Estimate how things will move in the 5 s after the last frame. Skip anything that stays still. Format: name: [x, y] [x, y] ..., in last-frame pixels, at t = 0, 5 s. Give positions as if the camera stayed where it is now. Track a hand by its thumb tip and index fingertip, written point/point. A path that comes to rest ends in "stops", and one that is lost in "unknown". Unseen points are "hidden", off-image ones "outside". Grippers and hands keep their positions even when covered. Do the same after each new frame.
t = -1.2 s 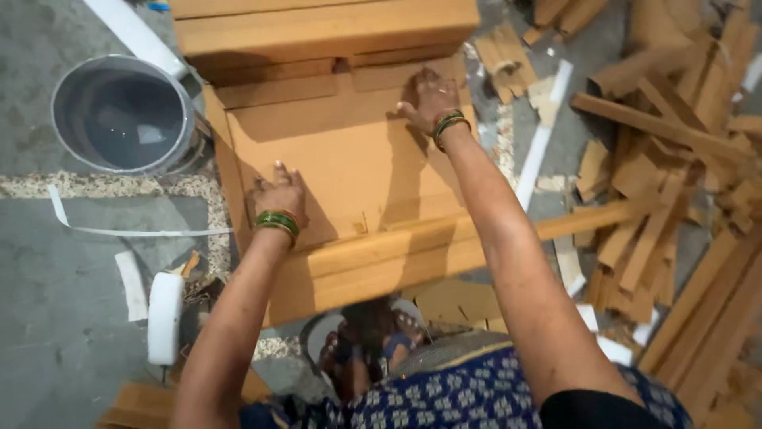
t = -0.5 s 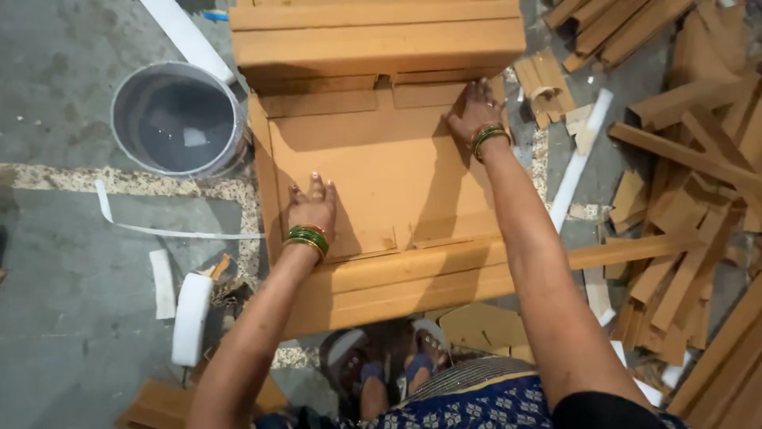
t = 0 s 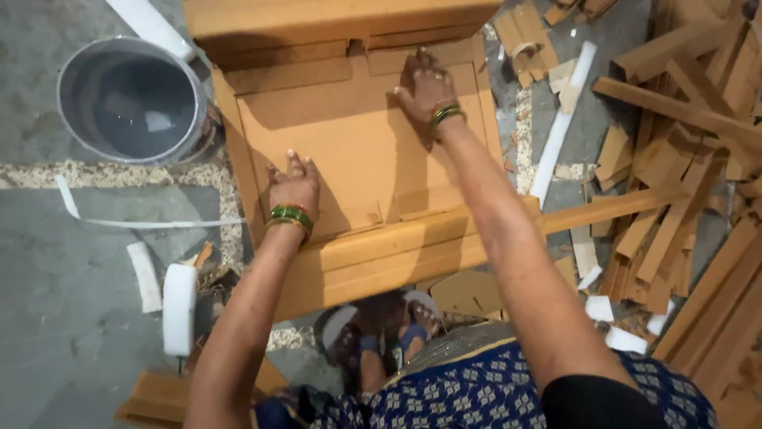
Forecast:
right hand: [396, 83]/[419, 51] [305, 35]/outside

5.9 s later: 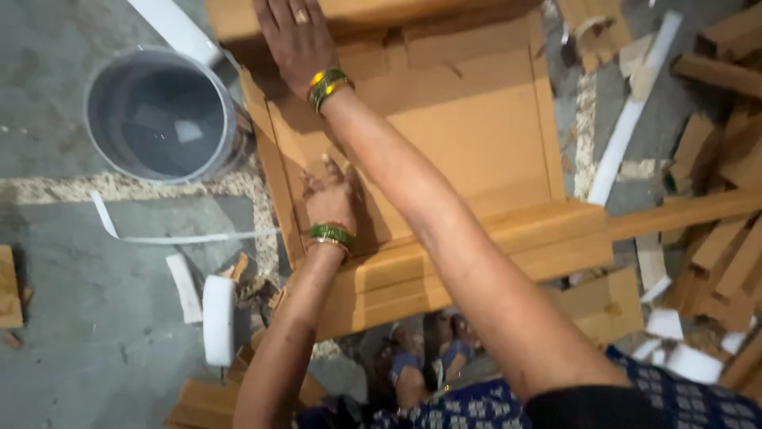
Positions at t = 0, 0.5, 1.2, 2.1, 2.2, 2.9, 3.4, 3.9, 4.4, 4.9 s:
brown cardboard sheet with folded edges: [411, 149] [413, 150] [417, 148] [409, 144] [407, 145] [404, 142] [395, 147] [396, 141] stops
left hand: [342, 197]/[348, 158] [341, 190]/[351, 155] [347, 172]/[336, 155] [344, 184]/[344, 147] [340, 176]/[346, 144] [345, 164]/[335, 148] [356, 127]/[327, 71] [356, 127]/[324, 67] [355, 128]/[322, 67] [360, 120]/[328, 58]
right hand: [261, 20]/outside [246, 55]/outside [288, 125]/[286, 82] [309, 117]/[318, 68] [307, 114]/[313, 67] [385, 86]/[397, 48] [430, 104]/[442, 52] [422, 78]/[447, 38] [392, 79]/[429, 27] [369, 90]/[411, 30]

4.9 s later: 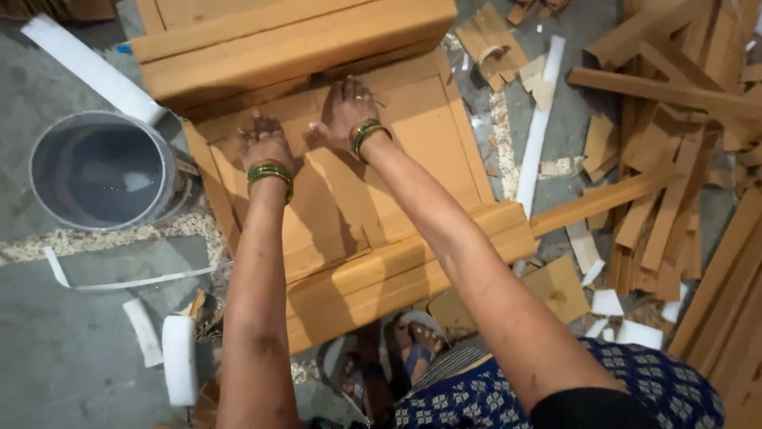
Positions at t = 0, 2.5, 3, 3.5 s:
left hand: [308, 155]/[270, 103] [332, 51]/[338, 10] unknown
right hand: [309, 127]/[340, 72] [420, 44]/[417, 4] unknown

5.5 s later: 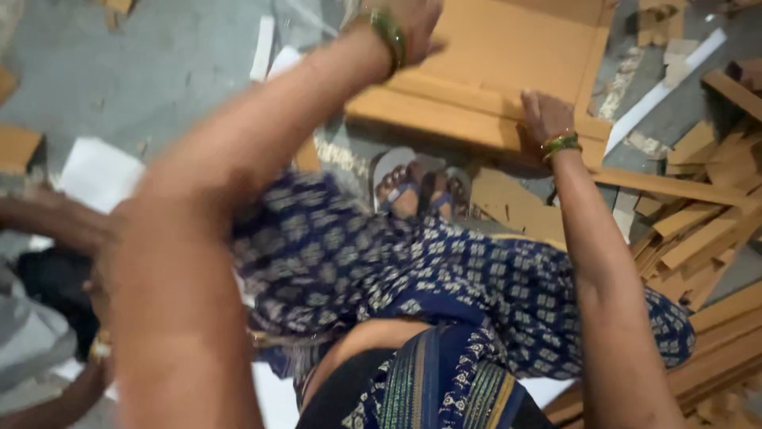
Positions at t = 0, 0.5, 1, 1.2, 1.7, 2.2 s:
brown cardboard sheet with folded edges: [506, 30] [489, 68] [471, 107] [476, 81] [485, 44] [480, 37]

